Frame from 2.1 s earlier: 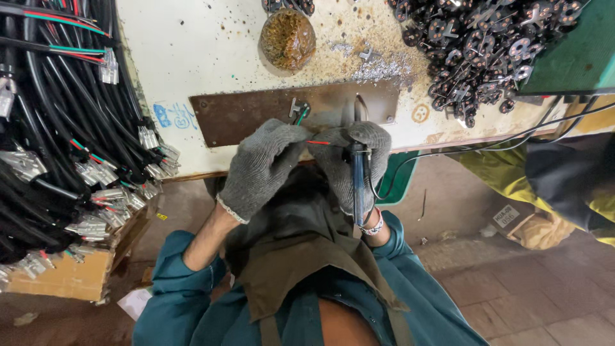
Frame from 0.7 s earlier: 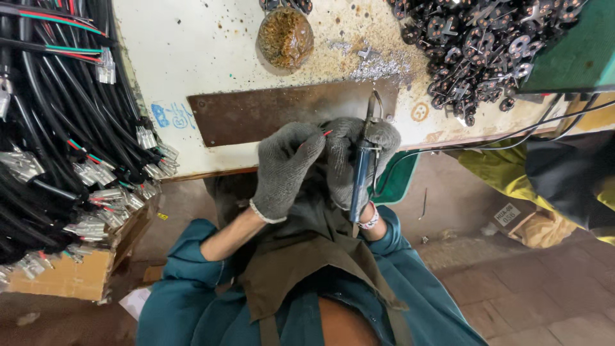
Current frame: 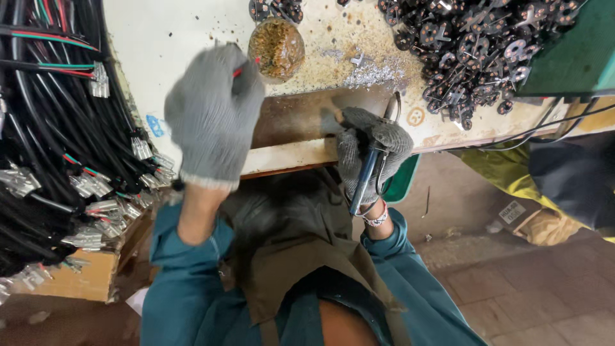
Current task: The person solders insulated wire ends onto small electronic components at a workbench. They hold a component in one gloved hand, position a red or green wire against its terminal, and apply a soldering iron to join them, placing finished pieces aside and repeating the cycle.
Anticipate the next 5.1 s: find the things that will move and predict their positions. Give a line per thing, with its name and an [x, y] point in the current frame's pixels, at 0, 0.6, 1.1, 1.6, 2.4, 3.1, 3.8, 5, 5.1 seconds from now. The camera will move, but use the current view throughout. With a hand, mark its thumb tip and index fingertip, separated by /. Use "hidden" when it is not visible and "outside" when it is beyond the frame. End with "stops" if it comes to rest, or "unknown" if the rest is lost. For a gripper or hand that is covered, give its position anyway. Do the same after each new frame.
blue-handled soldering iron: [373, 159] [340, 159] [346, 157] [338, 158] [356, 180] [347, 182] [350, 179] [344, 181] [344, 181]
black cable with red and green wires: [231, 82] [263, 162] [212, 180] [215, 177] stops
left hand: [259, 67]/[248, 70] [296, 153]/[299, 141] [296, 140]/[299, 130] [298, 139]/[294, 129] [297, 134]/[295, 124] [301, 143]/[300, 129] stops
right hand: [346, 129]/[370, 131] [315, 149]/[326, 135] [315, 139]/[328, 125] [306, 154]/[328, 135] [333, 161]/[340, 151] [328, 167]/[327, 156] [330, 162]/[331, 152] [320, 167]/[327, 159] [320, 168]/[327, 160]

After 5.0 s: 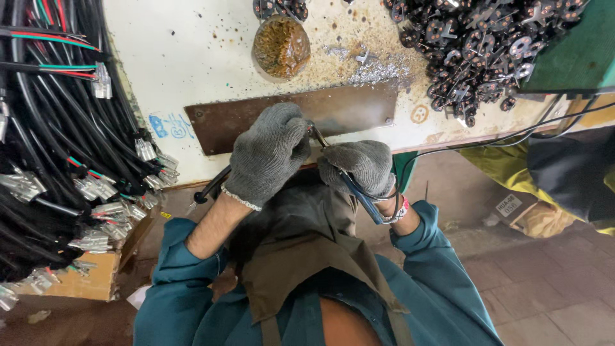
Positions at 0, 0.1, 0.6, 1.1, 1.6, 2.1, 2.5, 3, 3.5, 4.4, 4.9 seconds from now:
blue-handled soldering iron: [347, 179] [347, 178] [416, 162] [378, 36] [376, 152] [374, 155] [370, 151] [334, 164] [382, 175] [343, 151] [334, 147]
black cable with red and green wires: [220, 177] [220, 177] [219, 176] [219, 176] [220, 176] [219, 177] [208, 177] [206, 180] [213, 174] [209, 176] [259, 146]
small round black component: [310, 128] [310, 128] [310, 125] [310, 124] [310, 124] [309, 123] [296, 120] [295, 120] [309, 128] [302, 131] hidden
small round black component: hidden hidden hidden hidden [338, 122] [336, 121] [324, 120] [324, 120] [324, 120] [318, 118] [320, 117]
left hand: [302, 142]/[300, 130] [303, 142]/[300, 129] [304, 136]/[301, 131] [306, 134]/[299, 132] [305, 138]/[300, 130] [301, 134]/[297, 130] [288, 127]/[284, 124] [289, 128]/[284, 126] [300, 133]/[299, 130] [296, 148]/[290, 137] [264, 156]/[253, 140]
right hand: [322, 165]/[330, 157] [322, 165]/[330, 158] [404, 142]/[388, 144] [350, 9]/outside [347, 128]/[365, 124] [340, 130]/[360, 122] [331, 128]/[356, 114] [324, 142]/[318, 124] [359, 151]/[363, 147] [307, 131]/[325, 126] [305, 133]/[321, 125]

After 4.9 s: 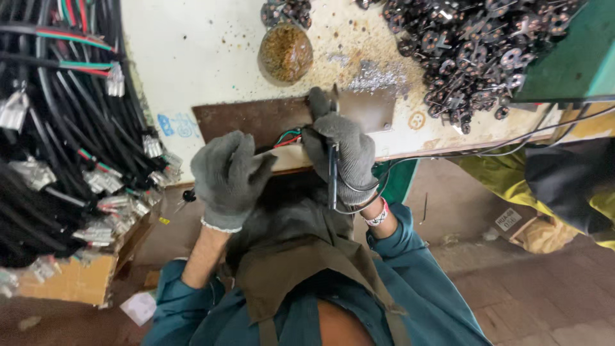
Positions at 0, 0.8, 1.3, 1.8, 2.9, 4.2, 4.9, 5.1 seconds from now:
blue-handled soldering iron: [333, 152] [373, 144] [360, 151] [350, 171] [349, 174] [358, 171] [361, 166] [364, 164]
black cable with red and green wires: hidden hidden [278, 154] [286, 157] [293, 169] [303, 167] [296, 163] [300, 166]
left hand: [266, 160]/[255, 144] [159, 120]/[112, 106] [250, 188]/[245, 164] [286, 165]/[286, 159] [291, 176]/[290, 165] [305, 177]/[301, 157] [295, 168]/[296, 162] [304, 171]/[303, 161]
right hand: [306, 137]/[322, 130] [346, 127]/[370, 120] [330, 138]/[339, 128] [315, 166]/[337, 142] [304, 174]/[324, 152] [315, 161]/[331, 147] [312, 175]/[345, 141] [316, 166]/[334, 143]

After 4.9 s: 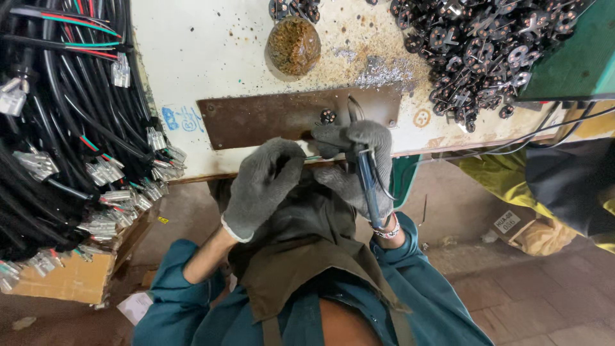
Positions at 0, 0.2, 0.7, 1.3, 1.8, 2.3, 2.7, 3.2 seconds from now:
blue-handled soldering iron: [365, 163] [368, 162] [372, 162] [358, 155] [370, 167] [357, 175] [353, 180] [354, 175]
black cable with red and green wires: [300, 161] [304, 163] [311, 155] [261, 98] [215, 188] [223, 183] [227, 181] [226, 180]
left hand: [299, 166]/[300, 160] [308, 168]/[307, 159] [315, 156]/[311, 153] [286, 89]/[276, 87] [300, 136]/[298, 129] [306, 137]/[301, 125] [311, 142]/[310, 124] [312, 137]/[309, 122]
right hand: [316, 173]/[349, 139] [320, 163]/[338, 141] [328, 158]/[346, 144] [322, 137]/[353, 129] [333, 154]/[353, 139] [335, 158]/[338, 153] stops

